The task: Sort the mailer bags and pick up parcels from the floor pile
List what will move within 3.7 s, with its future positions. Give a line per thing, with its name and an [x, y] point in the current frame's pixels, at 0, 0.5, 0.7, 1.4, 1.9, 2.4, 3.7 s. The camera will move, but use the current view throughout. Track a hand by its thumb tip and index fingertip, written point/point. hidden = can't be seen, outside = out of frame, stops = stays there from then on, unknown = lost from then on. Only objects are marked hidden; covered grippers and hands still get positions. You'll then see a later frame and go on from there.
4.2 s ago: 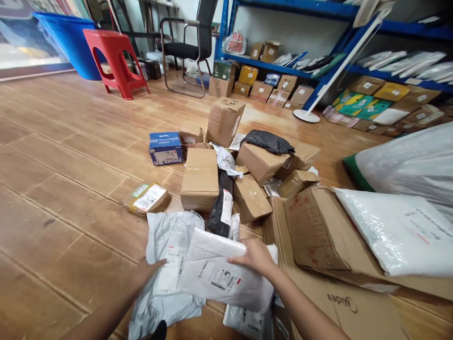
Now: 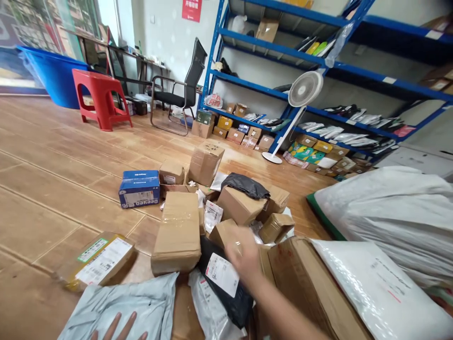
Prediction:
crumpled black mailer bag: [246, 185] [242, 185] [234, 197] outside outside outside outside
long black parcel with white label: [225, 280] [225, 280] [225, 280] [225, 280] [225, 280] [228, 279] outside
right hand: [225, 246]/[223, 232] [251, 200]/[248, 199] [244, 220]/[240, 215] outside outside [243, 292]/[247, 289] outside

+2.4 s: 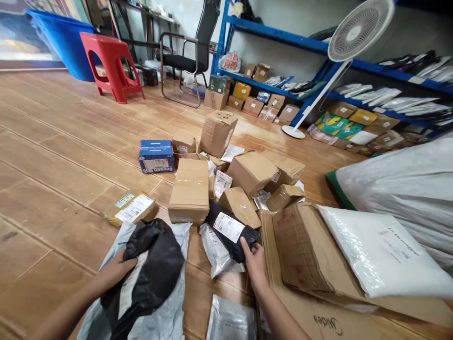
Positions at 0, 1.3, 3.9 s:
crumpled black mailer bag: [147, 272] [122, 310] [122, 332]
long black parcel with white label: [232, 231] [162, 288] [142, 285]
silver-grey mailer bag: [232, 321] [232, 321] outside
left hand: [141, 261]/[143, 260] [134, 283]/[143, 284] [145, 272]/[130, 269]
right hand: [244, 241]/[248, 241] [162, 329]/[164, 325] outside/[222, 306]

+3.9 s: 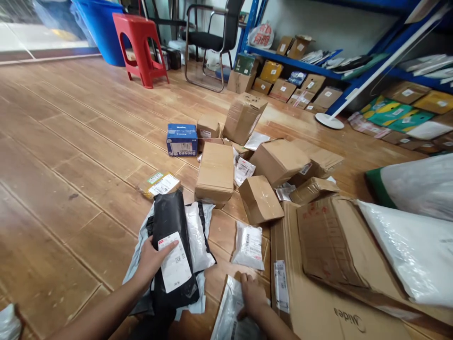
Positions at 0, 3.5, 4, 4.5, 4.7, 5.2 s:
long black parcel with white label: [172, 247] hidden hidden [174, 233] [176, 240] [176, 240]
silver-grey mailer bag: [234, 312] [240, 240] stops
small white labelled mailer: [243, 171] [241, 168] [244, 166] [249, 164] [251, 207] [237, 255]
right hand: [244, 314]/[238, 279] [242, 181]/[247, 164] unknown

